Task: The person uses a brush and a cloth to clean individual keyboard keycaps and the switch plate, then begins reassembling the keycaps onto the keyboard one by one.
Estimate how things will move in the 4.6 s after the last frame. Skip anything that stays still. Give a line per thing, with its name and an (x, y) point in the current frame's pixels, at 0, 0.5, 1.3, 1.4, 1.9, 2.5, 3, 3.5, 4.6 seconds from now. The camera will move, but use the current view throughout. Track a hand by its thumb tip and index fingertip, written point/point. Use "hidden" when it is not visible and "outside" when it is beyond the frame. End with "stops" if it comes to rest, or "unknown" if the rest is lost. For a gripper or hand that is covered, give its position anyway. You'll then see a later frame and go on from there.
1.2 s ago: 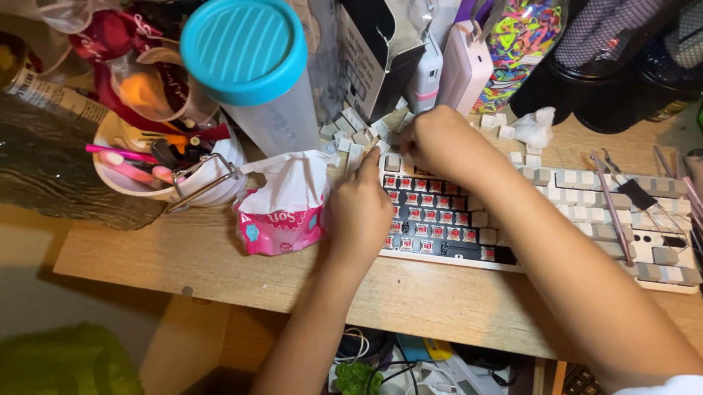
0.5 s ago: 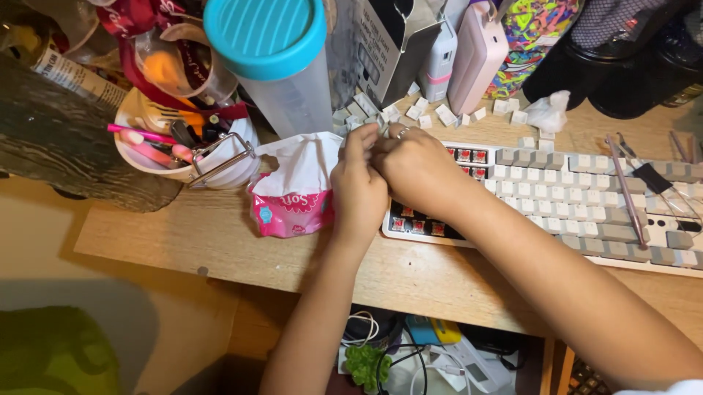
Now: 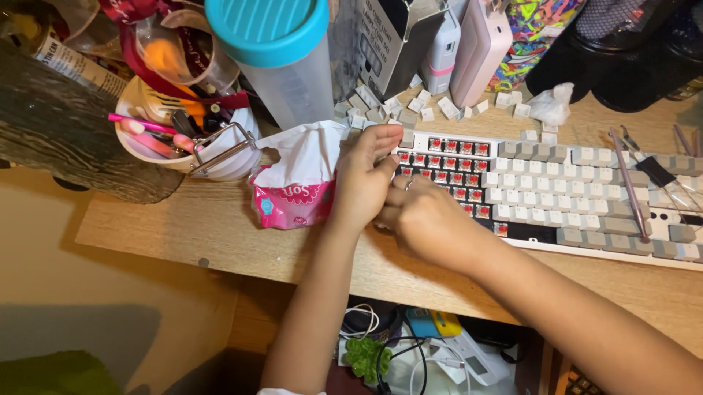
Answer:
crumpled white cleaning wipe: hidden (387, 226) (487, 237) (500, 240) (538, 242) (603, 246) (584, 236) (559, 156) (527, 96)
thin pink-handled brush: (629, 187) (629, 187) (629, 187) (629, 187) (629, 187) (629, 187) (629, 187) hidden (645, 144)
left hand: (393, 159)/(397, 130) (391, 158)/(398, 136) (407, 177)/(413, 159) (406, 175)/(414, 158) (434, 188)/(439, 166) (528, 248)/(541, 229) (583, 279)/(582, 208) (547, 160)/(546, 150) (511, 145)/(513, 130)
right hand: (397, 232)/(383, 220) (405, 264)/(392, 241) (495, 263)/(490, 251) (509, 266)/(501, 254) (548, 264)/(539, 256) (621, 256)/(611, 242) (584, 226)/(578, 212) (580, 175)/(575, 151) (631, 161)/(629, 155)

